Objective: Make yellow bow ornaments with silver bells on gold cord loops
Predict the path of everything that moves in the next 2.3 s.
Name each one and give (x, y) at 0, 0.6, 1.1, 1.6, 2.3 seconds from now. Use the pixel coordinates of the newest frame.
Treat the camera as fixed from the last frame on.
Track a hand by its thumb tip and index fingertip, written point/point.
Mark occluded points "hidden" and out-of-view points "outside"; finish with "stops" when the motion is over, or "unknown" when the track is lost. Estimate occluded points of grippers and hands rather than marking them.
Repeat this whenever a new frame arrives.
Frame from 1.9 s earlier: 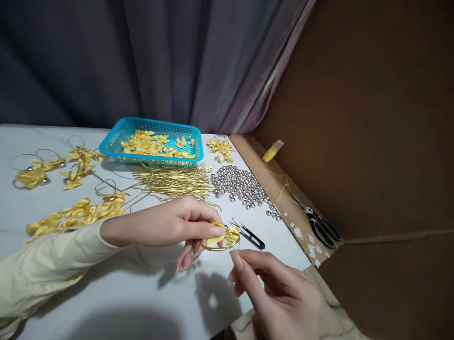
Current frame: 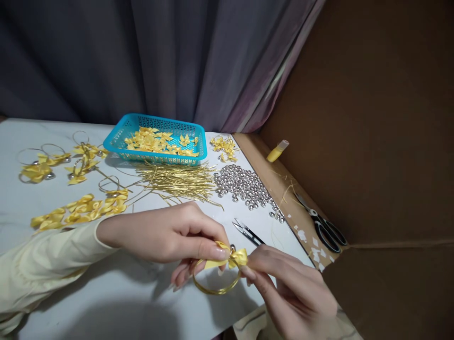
yellow bow with silver bell and gold cord loop: (231, 258) (227, 262) (224, 262) (224, 256) (219, 249)
left hand: (229, 257)/(215, 277) (224, 262)/(204, 281) (224, 263)/(198, 275) (222, 254)/(201, 273) (218, 248)/(195, 260)
right hand: (249, 267)/(243, 275) (258, 272)/(242, 276) (255, 272)/(237, 278) (243, 265)/(244, 248) (245, 249)/(226, 251)

